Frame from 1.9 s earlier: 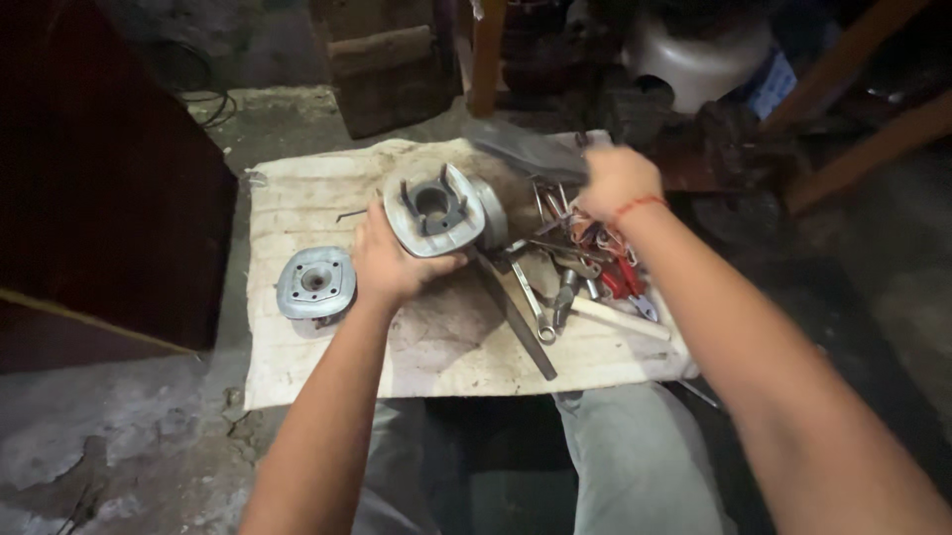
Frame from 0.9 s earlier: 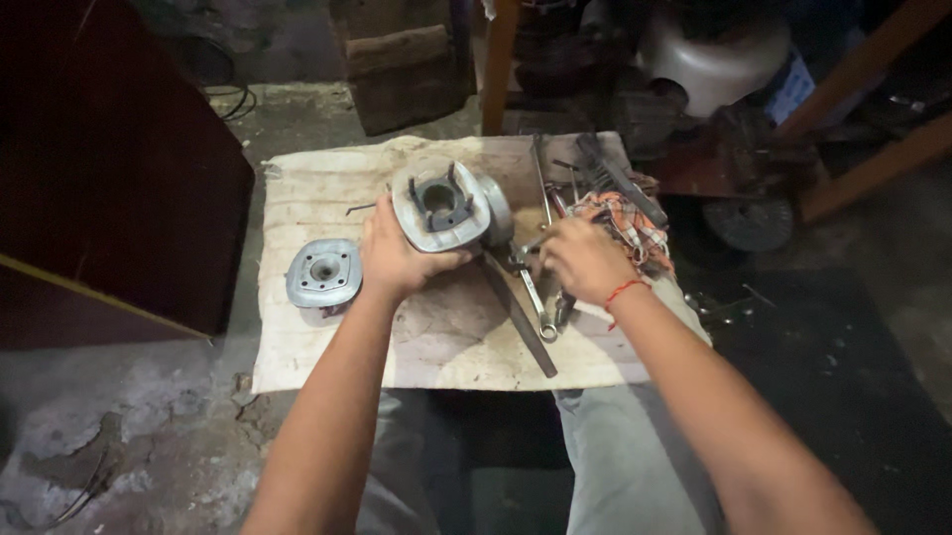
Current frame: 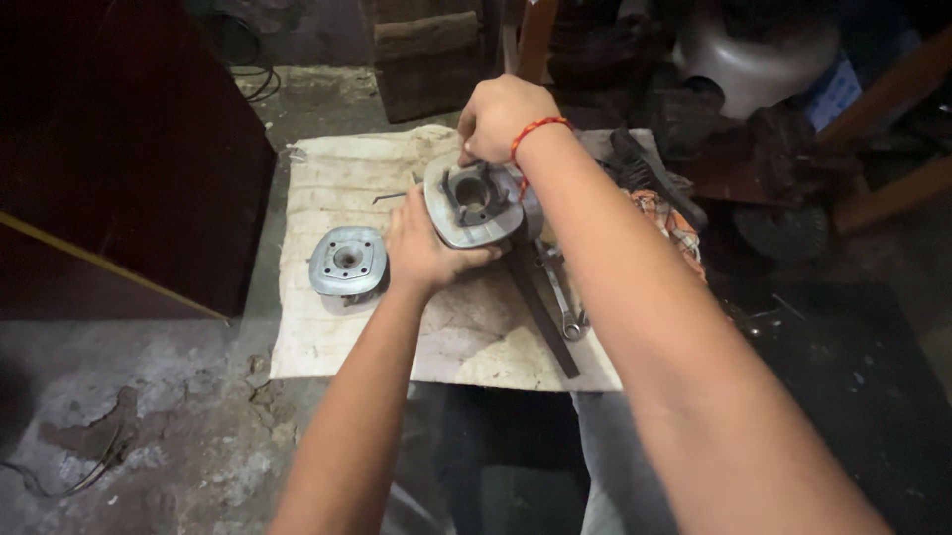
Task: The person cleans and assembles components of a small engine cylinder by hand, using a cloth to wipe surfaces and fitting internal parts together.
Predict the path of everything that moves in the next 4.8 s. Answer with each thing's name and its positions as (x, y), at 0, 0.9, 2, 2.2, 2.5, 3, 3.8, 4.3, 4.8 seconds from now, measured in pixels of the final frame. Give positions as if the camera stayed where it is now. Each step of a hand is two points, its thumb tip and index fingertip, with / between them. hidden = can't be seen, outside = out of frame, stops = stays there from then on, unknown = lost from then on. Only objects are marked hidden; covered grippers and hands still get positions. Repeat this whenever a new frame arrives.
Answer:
small engine with finned cylinder: (478, 208) (479, 208) (481, 208) (479, 210) (477, 208) (481, 205) (466, 217) (476, 209) (460, 217)
brown sandpaper strip: (467, 163) (488, 154) (465, 162) (431, 172) (433, 171) (449, 152) (454, 160) (450, 154) (464, 122)
left hand: (495, 254)/(427, 186) (494, 255)/(430, 183) (495, 255)/(431, 186) (496, 254)/(428, 181) (497, 251)/(433, 184) (497, 251)/(435, 184) (420, 173)/(425, 156) (446, 162)/(457, 152) (461, 158)/(446, 155)
right hand: (469, 165)/(467, 143) (497, 155)/(485, 143) (460, 156)/(452, 142) (441, 168)/(429, 161) (441, 165)/(428, 161) (449, 164)/(435, 140) (461, 161)/(484, 141) (513, 142)/(501, 127) (518, 155)/(502, 161)

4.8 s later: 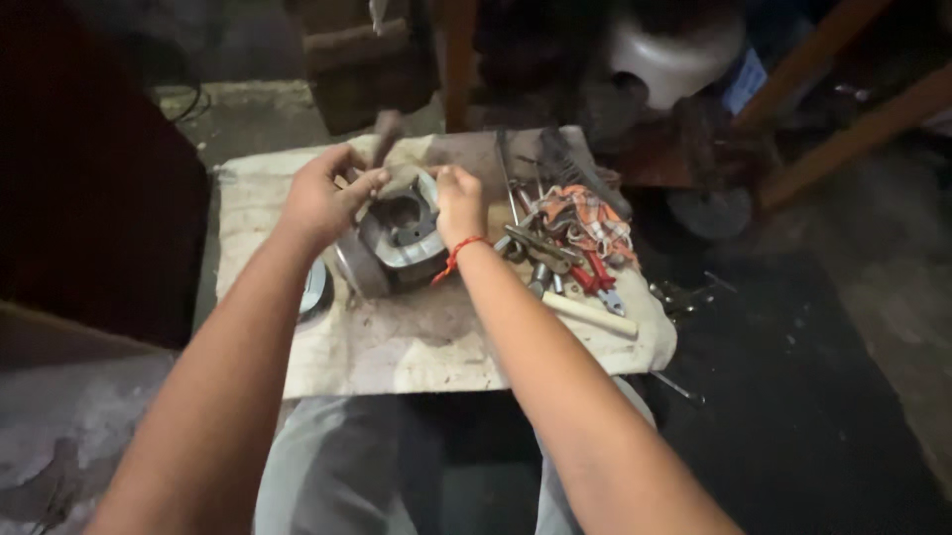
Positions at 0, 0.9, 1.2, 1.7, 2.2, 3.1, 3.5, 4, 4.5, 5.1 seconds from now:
brown sandpaper strip: (381, 146) (363, 144) (391, 173) (364, 194) (385, 184) (369, 192) (394, 177) (404, 177) (373, 180) (385, 173)
left hand: (382, 182)/(368, 179) (375, 148)/(383, 142) (390, 183)/(384, 164) (366, 203)/(363, 178) (337, 217)/(389, 177) (305, 215)/(373, 191) (348, 194)/(407, 175) (355, 198)/(409, 176) (332, 200)/(384, 178) (346, 204)/(385, 176)

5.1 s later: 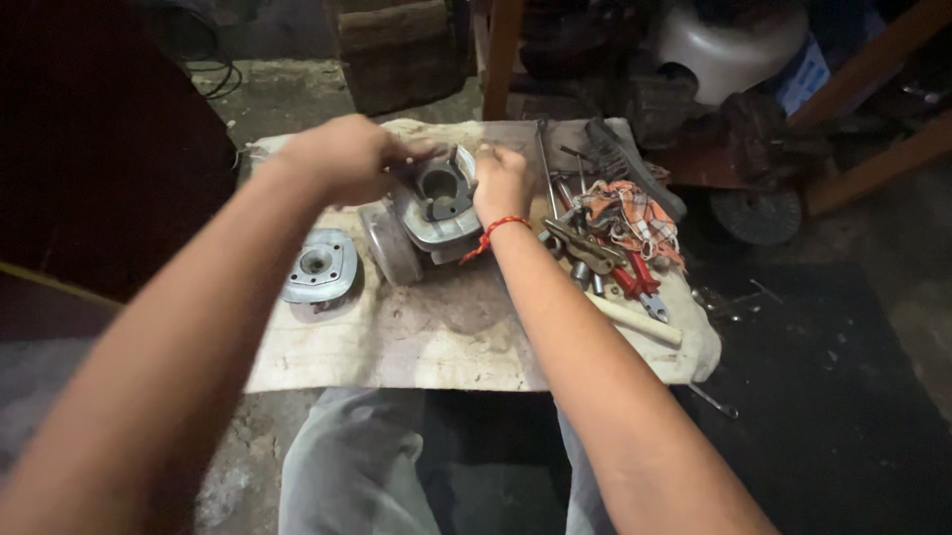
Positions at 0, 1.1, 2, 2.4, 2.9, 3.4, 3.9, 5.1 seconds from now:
brown sandpaper strip: (424, 153) (424, 152) (397, 166) (427, 148) (436, 139) (420, 151) (406, 162) (425, 152)
left hand: (383, 184)/(423, 157) (388, 182)/(439, 148) (358, 195)/(412, 164) (371, 169)/(425, 156) (378, 159)/(447, 141) (372, 177)/(409, 162) (358, 195)/(409, 162) (375, 177)/(437, 150)

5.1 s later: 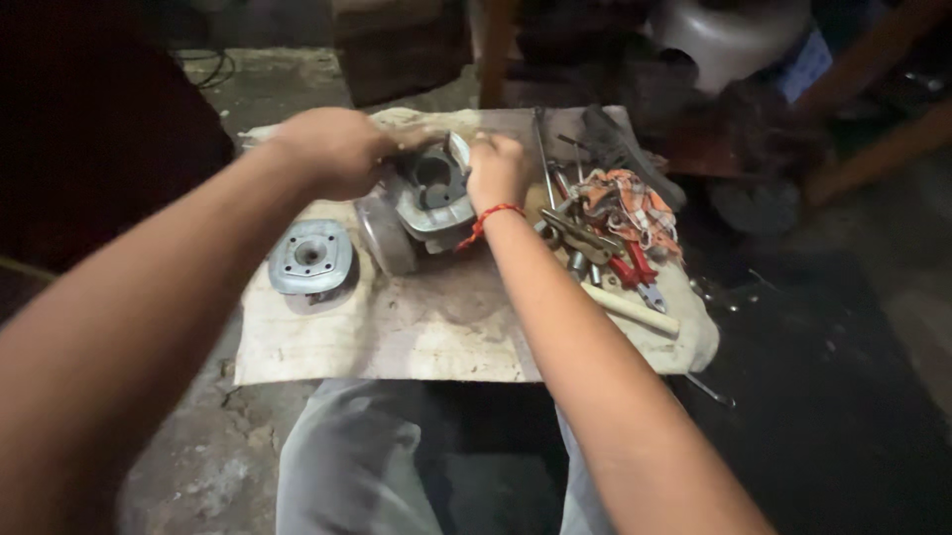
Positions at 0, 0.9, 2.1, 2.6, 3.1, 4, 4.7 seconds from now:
small engine with finned cylinder: (424, 202) (426, 200) (430, 208) (437, 183) (455, 199) (447, 208) (457, 202)
brown sandpaper strip: (419, 141) (342, 132) (394, 158) (459, 146) (492, 175) (523, 167) (514, 173)
left hand: (369, 167)/(432, 139) (305, 131)/(319, 140) (355, 163)/(368, 170) (443, 150)/(440, 164) (482, 174)/(487, 170) (476, 245)/(460, 205) (472, 218)/(457, 216)
right hand: (480, 137)/(475, 152) (484, 135)/(481, 150) (428, 140)/(426, 155) (489, 134)/(490, 130) (524, 184)/(498, 165) (532, 168)/(534, 159) (509, 183)/(511, 181)

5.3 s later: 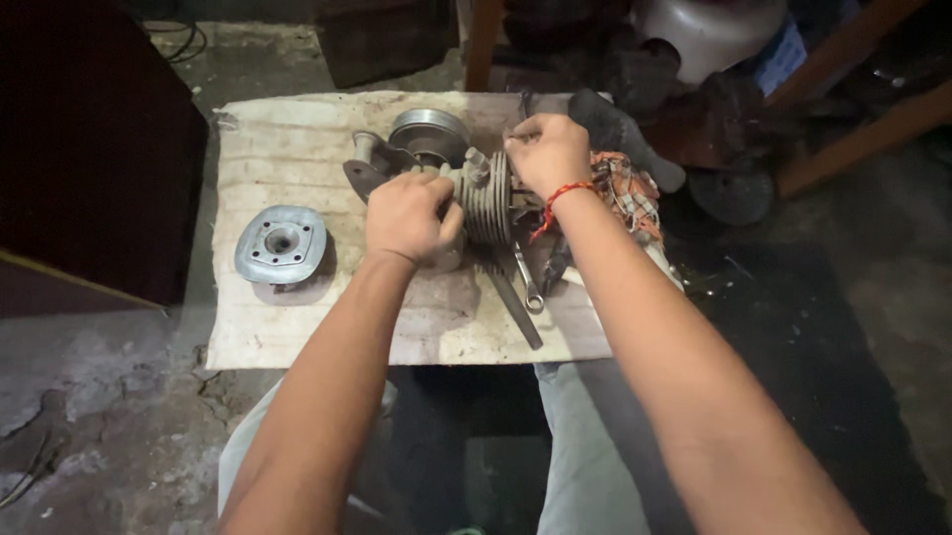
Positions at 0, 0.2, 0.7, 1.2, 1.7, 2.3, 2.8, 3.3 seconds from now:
brown sandpaper strip: (512, 144) (508, 145) (503, 146) (499, 160) (486, 150) (461, 152) (465, 172) (468, 176)
left hand: (457, 206)/(442, 204) (458, 205)/(443, 203) (457, 208)/(443, 204) (459, 207)/(444, 204) (455, 210)/(449, 184) (461, 203)/(437, 126) (454, 185)/(437, 165) (443, 168)/(428, 169)
right hand: (508, 141)/(519, 134) (504, 145)/(515, 139) (503, 137)/(510, 135) (500, 161)/(504, 158) (482, 146)/(495, 144) (472, 147)/(471, 142) (482, 143)/(470, 142) (479, 191)/(477, 160)

